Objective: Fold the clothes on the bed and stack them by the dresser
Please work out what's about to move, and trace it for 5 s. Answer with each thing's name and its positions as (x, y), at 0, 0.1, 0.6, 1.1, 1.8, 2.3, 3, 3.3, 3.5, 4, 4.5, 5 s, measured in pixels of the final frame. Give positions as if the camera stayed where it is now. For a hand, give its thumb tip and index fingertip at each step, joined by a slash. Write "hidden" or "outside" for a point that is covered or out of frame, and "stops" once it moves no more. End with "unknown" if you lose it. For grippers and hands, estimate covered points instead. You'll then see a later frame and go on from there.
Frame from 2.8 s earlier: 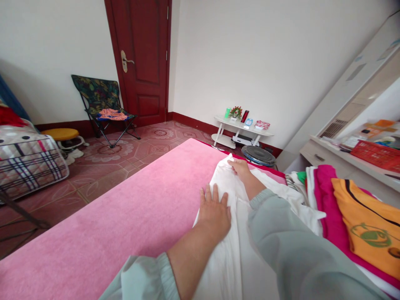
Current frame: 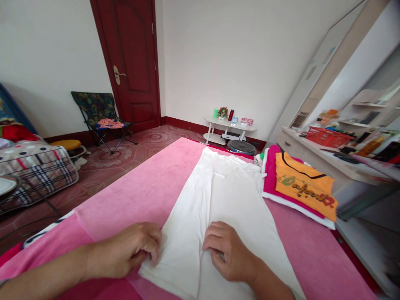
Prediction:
white Popeye T-shirt: (222, 210) (223, 209) (223, 204) (226, 203) (224, 217) (214, 209) (214, 197) (213, 194) (212, 191) (211, 191) (205, 215) (210, 211)
left hand: (147, 255)/(158, 269) (152, 253)/(161, 268) (169, 281)/(172, 289) (216, 197)/(215, 185) (215, 198)/(220, 200) (218, 195)/(223, 191) (222, 212)/(228, 204) (218, 206)/(228, 207) (215, 207)/(227, 208) (216, 207)/(225, 207) (215, 199)/(221, 197) (213, 195)/(218, 191)
right hand: (215, 252)/(206, 256) (215, 252)/(208, 256) (207, 236)/(210, 242) (206, 243)/(207, 241) (293, 285)/(306, 291) (227, 256)/(225, 250) (246, 174)/(249, 172) unknown

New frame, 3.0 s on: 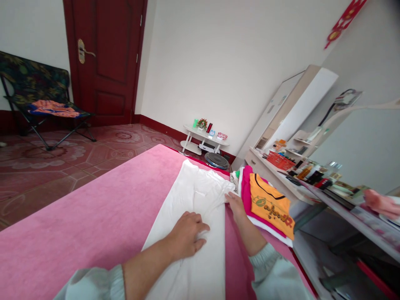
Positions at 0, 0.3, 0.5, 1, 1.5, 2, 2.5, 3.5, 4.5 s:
white Popeye T-shirt: (194, 221) (195, 220) (193, 214) (192, 214) (187, 251) (193, 245) (196, 243) stops
left hand: (205, 243)/(211, 232) (201, 235)/(211, 235) (198, 237)/(210, 237) (199, 236)/(208, 236) (197, 226)/(203, 222) (195, 221)/(200, 214) (200, 207)/(199, 198) (195, 206)/(196, 200) outside

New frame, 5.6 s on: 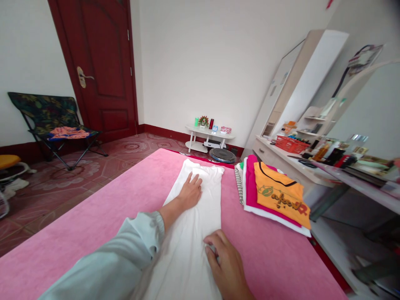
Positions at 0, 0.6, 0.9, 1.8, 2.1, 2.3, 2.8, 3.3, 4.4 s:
white Popeye T-shirt: (197, 221) (196, 215) (194, 214) (198, 214) (200, 212) (204, 211) (205, 213) (201, 212) (199, 212)
left hand: (203, 192)/(200, 190) (196, 189)/(196, 191) (194, 186)/(195, 186) (194, 171)/(197, 168) (198, 169)/(198, 166) (195, 170)/(196, 165) (194, 172)/(194, 166) (197, 172)/(194, 164) (201, 185)/(203, 175)
right hand: (211, 246)/(205, 247) (210, 197)/(205, 192) (199, 187)/(201, 180) (198, 189)/(200, 182) (207, 181)/(206, 178) (216, 176)/(217, 173) (220, 170)/(220, 165) (200, 178)/(199, 172) (213, 175)/(217, 168)

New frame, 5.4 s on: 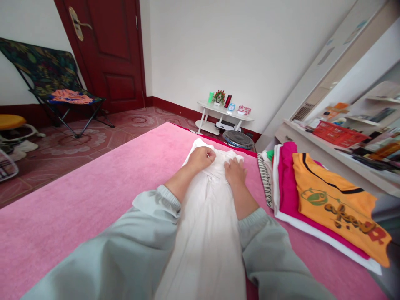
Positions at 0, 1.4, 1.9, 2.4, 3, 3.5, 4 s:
white Popeye T-shirt: (209, 207) (205, 222) (200, 228) (200, 228) (201, 228) (202, 230) (200, 236)
left hand: (213, 159)/(214, 159) (196, 181)/(202, 173) (199, 187)/(201, 185) (200, 188)/(201, 185) (200, 188)/(201, 185) (200, 187)/(202, 184) (195, 197)/(201, 187)
right hand: (228, 162)/(230, 157) (229, 186)/(234, 172) (212, 188)/(210, 182) (214, 186)/(211, 187) (227, 182)/(224, 181) (233, 198)/(230, 198) unknown

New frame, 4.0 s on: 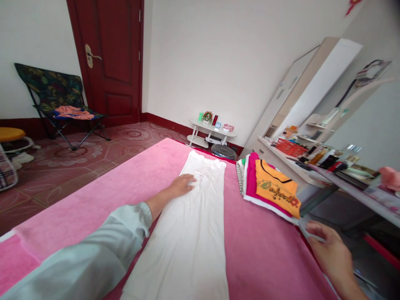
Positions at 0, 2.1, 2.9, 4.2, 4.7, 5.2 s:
white Popeye T-shirt: (197, 212) (200, 197) (201, 197) (197, 197) (200, 195) (199, 194)
left hand: (193, 188)/(196, 182) (186, 176)/(184, 169) (211, 205)/(208, 189) (193, 175)/(186, 167) (177, 207)/(176, 195) (164, 211)/(163, 213)

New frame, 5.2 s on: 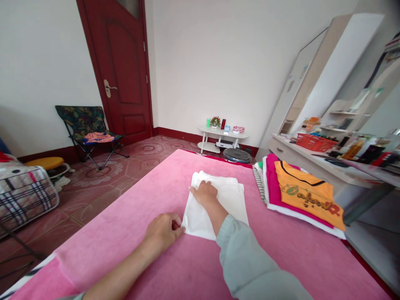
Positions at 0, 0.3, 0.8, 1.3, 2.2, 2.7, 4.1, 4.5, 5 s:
white Popeye T-shirt: (216, 207) (213, 204) (212, 207) (213, 209) (215, 207) (210, 208) (230, 223) stops
left hand: (181, 228)/(181, 230) (180, 212)/(176, 218) (180, 214)/(178, 209) (177, 219)/(176, 212) (189, 220)/(186, 214) (185, 203)/(180, 202) (204, 207)/(204, 202) stops
right hand: (191, 186)/(202, 185) (194, 189)/(201, 185) (190, 194)/(199, 188) (248, 249)/(238, 247) unknown

